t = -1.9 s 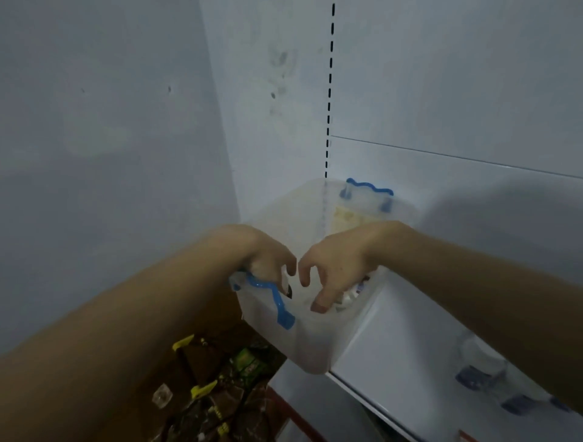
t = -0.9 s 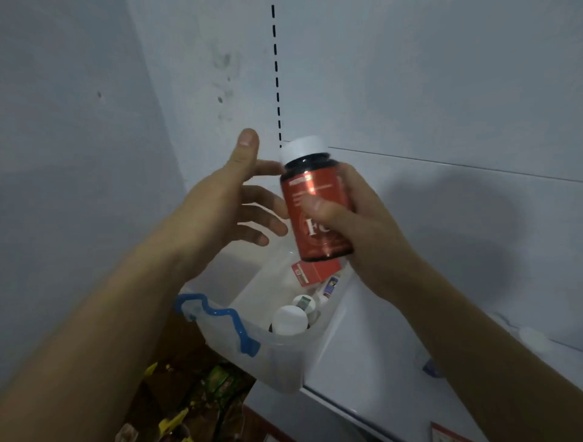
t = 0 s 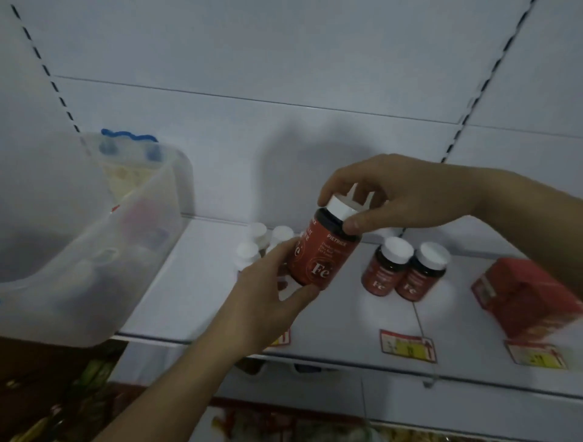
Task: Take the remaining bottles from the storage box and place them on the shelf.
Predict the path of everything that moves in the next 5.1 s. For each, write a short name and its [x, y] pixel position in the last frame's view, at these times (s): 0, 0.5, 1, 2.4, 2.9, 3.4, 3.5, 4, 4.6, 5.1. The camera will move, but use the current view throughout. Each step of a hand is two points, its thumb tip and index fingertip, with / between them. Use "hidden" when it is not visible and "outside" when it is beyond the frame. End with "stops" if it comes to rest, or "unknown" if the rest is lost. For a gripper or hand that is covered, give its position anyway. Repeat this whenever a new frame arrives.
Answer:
red Fe bottle with white cap: [325, 244] [395, 297] [398, 300] hidden hidden hidden [399, 298] stops
red Fe bottle with white cap: hidden hidden hidden [23, 230] outside [224, 191] [283, 201] [479, 274] [447, 301] [443, 304]
left hand: [321, 287]/[310, 237] [367, 346]/[347, 290] [364, 348]/[357, 299] [13, 252]/[16, 197] [15, 228]/outside [216, 235]/[196, 157] [277, 249]/[260, 169] [381, 330]/[361, 274] [378, 342]/[360, 289] [374, 339]/[363, 290]
right hand: [338, 221]/[319, 200] [403, 295]/[381, 270] [410, 298]/[384, 270] [55, 224]/[20, 200] [20, 138]/[27, 144] [258, 154]/[249, 158] [320, 167]/[308, 165] [494, 259]/[479, 234] [453, 297]/[450, 270] [445, 299]/[442, 260]

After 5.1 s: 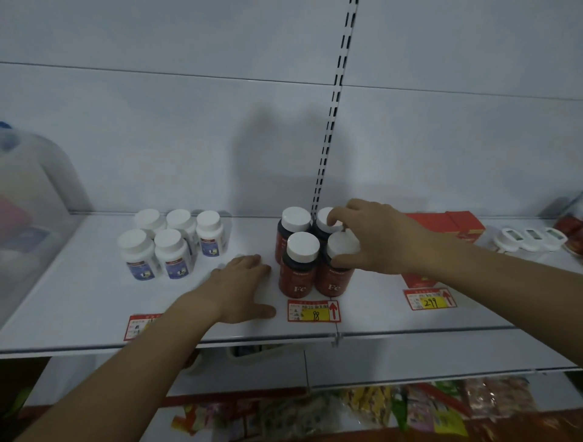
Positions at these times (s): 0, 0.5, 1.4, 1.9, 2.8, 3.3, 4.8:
small red cartoon medicine box: outside outside outside outside [450, 244] [513, 256] hidden
left hand: [277, 308]/[272, 263] outside outside outside [399, 228]/[401, 197] [422, 307]/[393, 275] [171, 173]/[158, 139]
right hand: [329, 258]/[329, 221] [117, 169]/[132, 158] outside outside [509, 233]/[492, 217] [525, 259]/[517, 224] [288, 203]/[273, 182]

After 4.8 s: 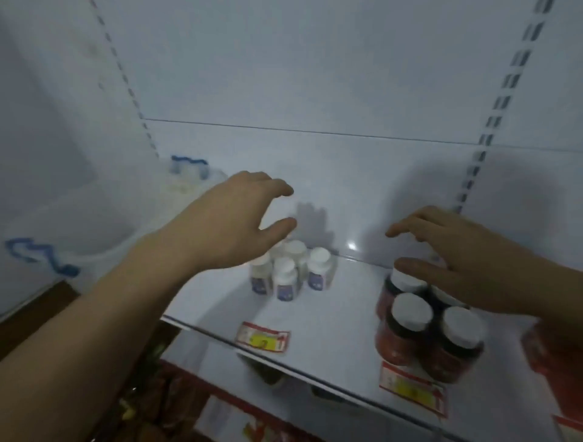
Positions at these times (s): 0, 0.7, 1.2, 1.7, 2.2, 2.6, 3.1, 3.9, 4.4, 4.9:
white bottle with orange label: [149, 261] [149, 261] [111, 216] [102, 212] [92, 206] [59, 156] [188, 212] [217, 252] [402, 346] hidden
white bottle with blue label: [184, 243] [184, 243] [184, 243] [181, 237] [178, 232] [164, 152] [282, 217] [298, 273] [295, 273] hidden
left hand: [296, 218]/[292, 188] [103, 231]/[113, 219] [104, 231]/[113, 217] [103, 226]/[98, 209] [99, 218]/[88, 209] [75, 167]/[85, 156] [180, 221]/[210, 204] [194, 226]/[237, 234] [423, 366]/[419, 339] outside
right hand: [396, 263]/[383, 237] [135, 245]/[144, 229] [110, 205]/[115, 206] unknown

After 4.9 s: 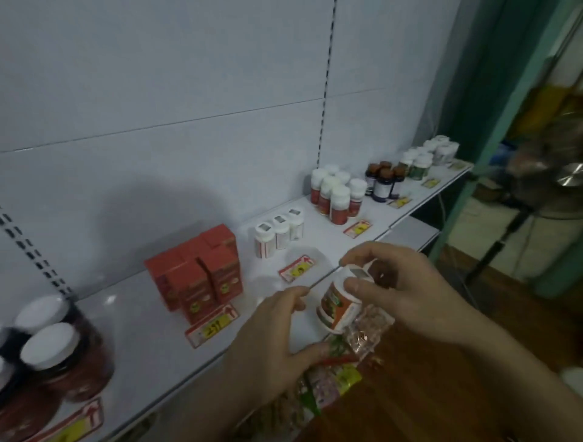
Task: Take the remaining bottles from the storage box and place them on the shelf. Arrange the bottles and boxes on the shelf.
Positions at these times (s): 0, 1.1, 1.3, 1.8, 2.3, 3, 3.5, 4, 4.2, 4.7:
white bottle with orange label: [343, 299] [289, 239] [287, 243] [284, 247] [285, 247] [285, 247] hidden hidden hidden hidden
left hand: [333, 341]/[316, 283] [283, 271]/[278, 270] [282, 271]/[275, 273] [283, 270]/[277, 276] [287, 273]/[280, 276] [387, 210]/[385, 213] [450, 168]/[449, 165] [473, 148]/[476, 144] [466, 148]/[468, 145] [453, 130]/[453, 129]
right hand: [346, 281]/[342, 267] [289, 234]/[275, 229] [289, 239]/[274, 237] [289, 243]/[270, 239] [335, 223]/[330, 212] [407, 205]/[401, 193] [472, 180]/[470, 165] [488, 156]/[484, 146] [478, 150]/[474, 142] [461, 135]/[458, 131]

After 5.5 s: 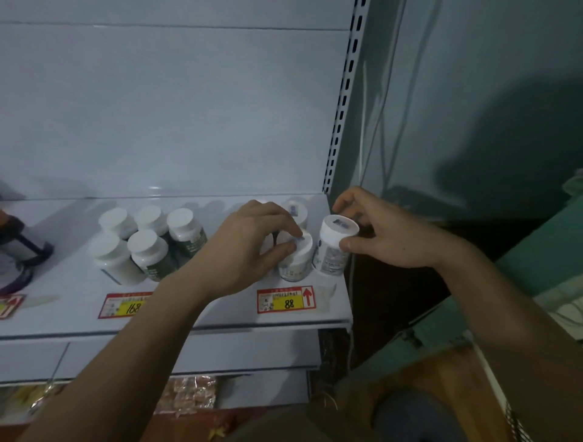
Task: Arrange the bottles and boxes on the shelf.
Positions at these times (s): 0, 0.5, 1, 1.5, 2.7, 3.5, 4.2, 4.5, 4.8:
white jar with stickered lid: [334, 244] [323, 249] [309, 254] [312, 250] [305, 252] [301, 261] stops
white jar with stickered lid: [295, 255] [287, 254] [273, 254] stops
white jar with stickered lid: [246, 256] [246, 256] [246, 256] [246, 256] [246, 256] [232, 258] [231, 261] [227, 261] [224, 259]
left hand: [294, 246]/[299, 236] [282, 252]/[287, 240] [265, 248]/[271, 240] [263, 250]/[271, 241] [259, 248]/[267, 239] [231, 242]/[242, 231] [229, 249]/[237, 242] [230, 256]/[236, 245] [240, 243]/[228, 228]
right hand: [339, 244]/[334, 213] [319, 262]/[310, 224] [317, 258]/[293, 236] [295, 250]/[320, 225] [299, 255]/[295, 220] [278, 243]/[266, 223] [258, 228]/[257, 217] [271, 223]/[270, 218] [282, 226]/[281, 222]

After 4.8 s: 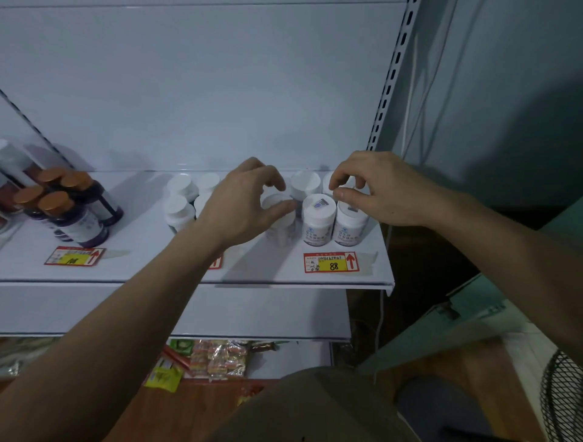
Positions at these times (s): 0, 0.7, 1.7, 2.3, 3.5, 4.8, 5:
white jar with stickered lid: [280, 220] [282, 220] [286, 221] [286, 221] [285, 222] [294, 218] [296, 218]
left hand: [295, 204]/[282, 192] [286, 218]/[291, 201] [293, 217]/[292, 198] [294, 211]/[291, 195] [309, 182]/[305, 168] [324, 240]/[306, 165] [323, 242]/[309, 173]
right hand: [335, 190]/[332, 187] [348, 194]/[345, 190] [350, 224]/[345, 200] [352, 213]/[348, 191] [335, 185]/[332, 171] [332, 228]/[341, 167] [327, 231]/[338, 175]

